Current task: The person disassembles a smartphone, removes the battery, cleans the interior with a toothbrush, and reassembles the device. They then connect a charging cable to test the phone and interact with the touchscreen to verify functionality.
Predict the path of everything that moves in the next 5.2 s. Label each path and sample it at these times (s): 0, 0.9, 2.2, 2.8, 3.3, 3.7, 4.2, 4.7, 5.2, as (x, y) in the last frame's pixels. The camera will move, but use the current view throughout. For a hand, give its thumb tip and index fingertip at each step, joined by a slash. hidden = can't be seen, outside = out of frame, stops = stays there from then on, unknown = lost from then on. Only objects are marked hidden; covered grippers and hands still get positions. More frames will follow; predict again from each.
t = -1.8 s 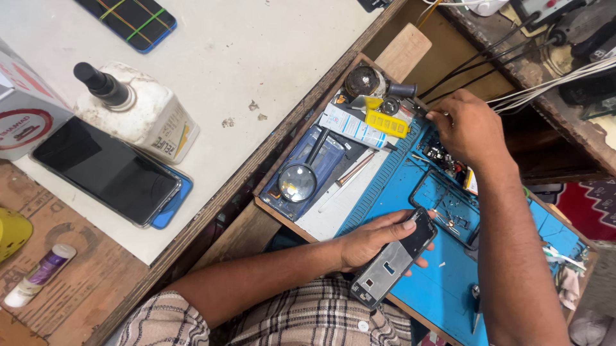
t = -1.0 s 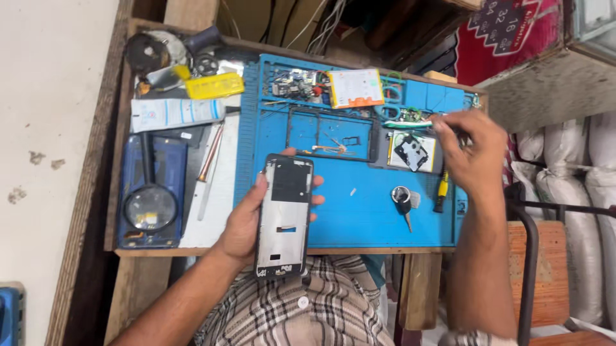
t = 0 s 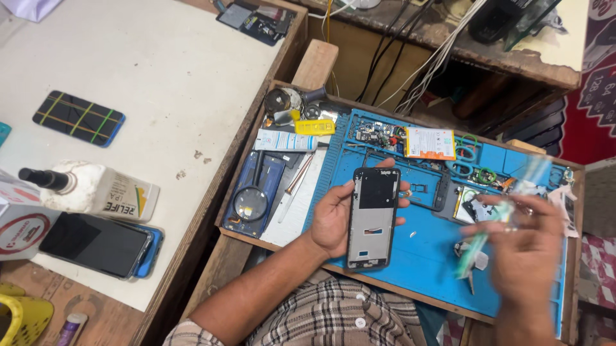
opened smartphone chassis: (372, 218) (351, 170) (364, 202) (344, 189) (359, 214) (356, 219) (357, 223) (350, 219) (324, 228)
green and white toothbrush: (489, 231) (369, 254) (386, 189) (399, 263) (422, 255) (416, 254) (415, 257) (421, 247) (502, 195)
left hand: (353, 178)/(392, 160) (302, 132)/(349, 106) (366, 183)/(379, 140) (342, 166)/(347, 128) (352, 188)/(362, 144) (357, 197)/(360, 150) (358, 199)/(363, 154) (353, 207)/(359, 160) (315, 202)/(331, 175)
right hand: (495, 224)/(517, 200) (374, 279)/(364, 247) (392, 211)/(388, 181) (405, 284)/(403, 258) (412, 258)/(414, 232) (405, 257)/(409, 232) (406, 257)/(408, 234) (414, 260)/(424, 240) (500, 204)/(503, 186)

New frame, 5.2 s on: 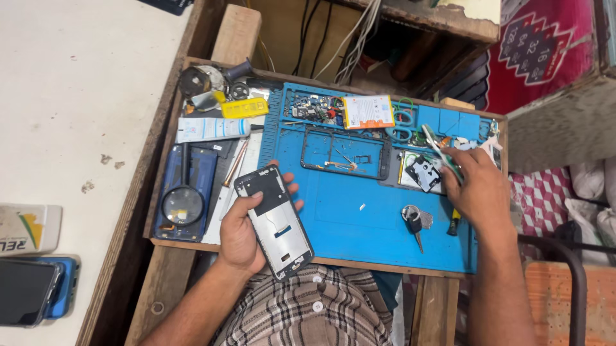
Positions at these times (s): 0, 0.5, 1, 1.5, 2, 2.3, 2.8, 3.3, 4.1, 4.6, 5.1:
opened smartphone chassis: (274, 222) (291, 210) (292, 218) (277, 222) (288, 216) (289, 210) (300, 209) (300, 207) (341, 207) (342, 203) (334, 205)
green and white toothbrush: (445, 160) (433, 169) stops
left hand: (259, 196)/(274, 163) (284, 204)/(270, 154) (289, 220)/(279, 165) (270, 212)/(266, 168) (270, 204)/(284, 180) (268, 201)/(284, 178) (276, 210)/(287, 177) (281, 215)/(287, 176) (320, 256)/(352, 237) (309, 259)/(329, 211) (316, 248)/(323, 199)
right hand: (443, 169)/(445, 150) (395, 236)/(391, 216) (372, 176)/(368, 168) (363, 172)/(364, 168) (362, 176)/(357, 170) (366, 179)/(356, 174) (384, 178)/(379, 165) (380, 171)/(369, 161) (405, 229)/(376, 227) (369, 234)/(363, 228) (358, 248)/(369, 220)

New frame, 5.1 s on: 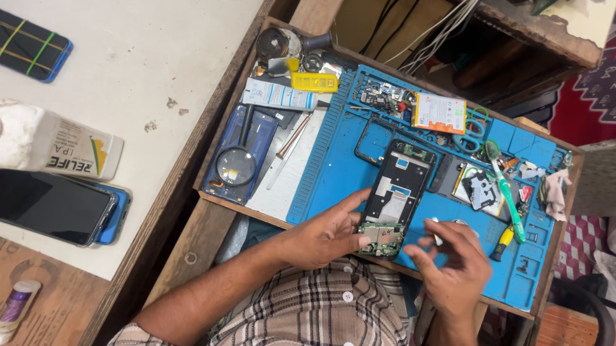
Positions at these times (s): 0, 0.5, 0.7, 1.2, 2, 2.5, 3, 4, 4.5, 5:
opened smartphone chassis: (396, 199) (395, 202) (392, 203) (388, 193) (381, 179) (372, 175) (368, 175) (359, 172) (361, 172) (361, 176)
left hand: (368, 238)/(382, 189) (367, 242)/(379, 191) (366, 240)/(377, 189) (360, 228)/(367, 181) (371, 216)/(369, 174) (372, 214)/(365, 177) (371, 215)/(357, 175) (367, 212)/(358, 185) (370, 214)/(366, 190) (373, 217)/(369, 189)
right hand: (406, 247)/(424, 222) (391, 262)/(402, 227) (393, 265)/(403, 229) (387, 257)/(400, 221) (392, 232)/(393, 235) (382, 237)/(384, 231) (382, 231)/(382, 227) (378, 223)/(373, 214) (381, 228)/(376, 222) (383, 227)/(379, 221)

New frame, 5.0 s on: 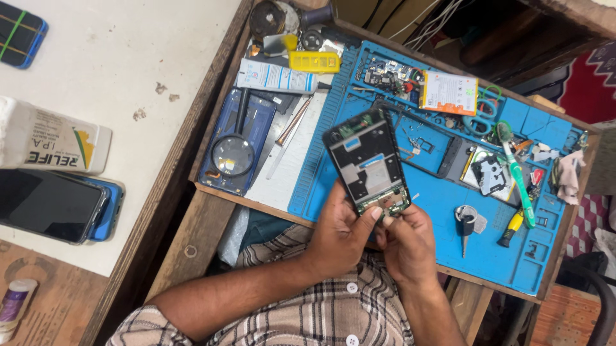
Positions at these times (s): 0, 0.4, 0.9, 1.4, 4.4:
opened smartphone chassis: (367, 164) (381, 172) (417, 200) (407, 197) (376, 189)
left hand: (379, 208)/(375, 178) (381, 214)/(374, 159) (380, 198)/(391, 178) (379, 194)/(385, 180) (376, 158)/(396, 163)
right hand: (389, 218)/(384, 211) (414, 224)/(432, 215) (466, 204)/(473, 199) (474, 173)/(465, 171) (412, 143)/(416, 138)

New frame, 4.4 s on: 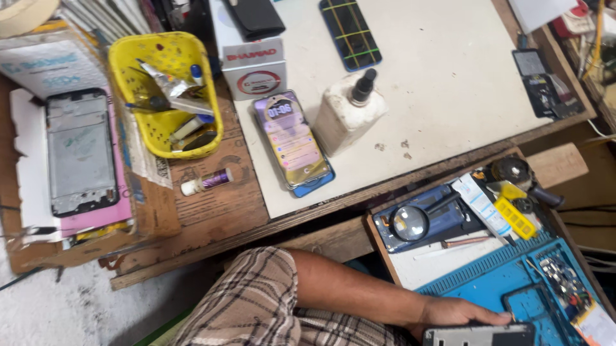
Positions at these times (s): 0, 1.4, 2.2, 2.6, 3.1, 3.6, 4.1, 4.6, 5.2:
opened smartphone chassis: (478, 336) (470, 338) (470, 336) (493, 331) (505, 328) outside outside outside outside
left hand: (501, 313)/(513, 332) (483, 305)/(502, 341) (484, 293)/(520, 336) (504, 293)/(533, 318) (530, 311)/(553, 290) (496, 323)/outside (506, 341)/outside (503, 332)/outside (491, 338)/outside
right hand: (519, 326)/(525, 326) (536, 332)/(548, 338) outside outside outside outside outside outside outside

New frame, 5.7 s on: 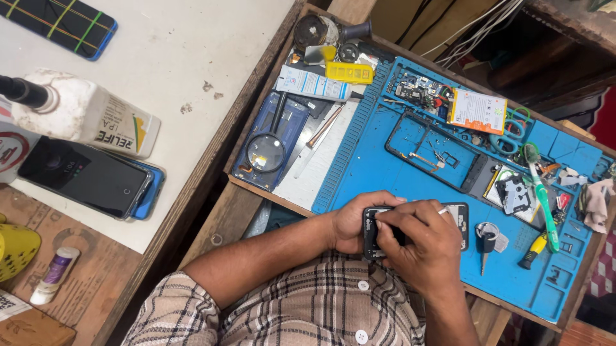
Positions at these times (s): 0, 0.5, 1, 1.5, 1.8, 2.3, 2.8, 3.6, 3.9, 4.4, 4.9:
opened smartphone chassis: (416, 230) (416, 232) (416, 236) (416, 239) (414, 239) (412, 239) (411, 240) (413, 240) (412, 242) (411, 239) (411, 220)
left hand: (397, 197)/(419, 226) (397, 199)/(415, 225) (391, 204)/(409, 231) (392, 209)/(406, 231) (391, 207)/(406, 230) (386, 205)/(403, 231) (385, 208)/(398, 231) (386, 209)/(398, 233) (386, 210)/(402, 232) (386, 210)/(397, 231) (386, 197)/(409, 222)
right hand: (383, 226)/(384, 214) (381, 227)/(379, 220) (379, 219)/(381, 214) (378, 228)/(380, 224) (376, 224)/(382, 219) (378, 226)/(382, 220) (378, 230)/(381, 223) (378, 228)/(383, 222) (376, 223)/(384, 220) (378, 230)/(382, 228) (400, 214)/(408, 215)

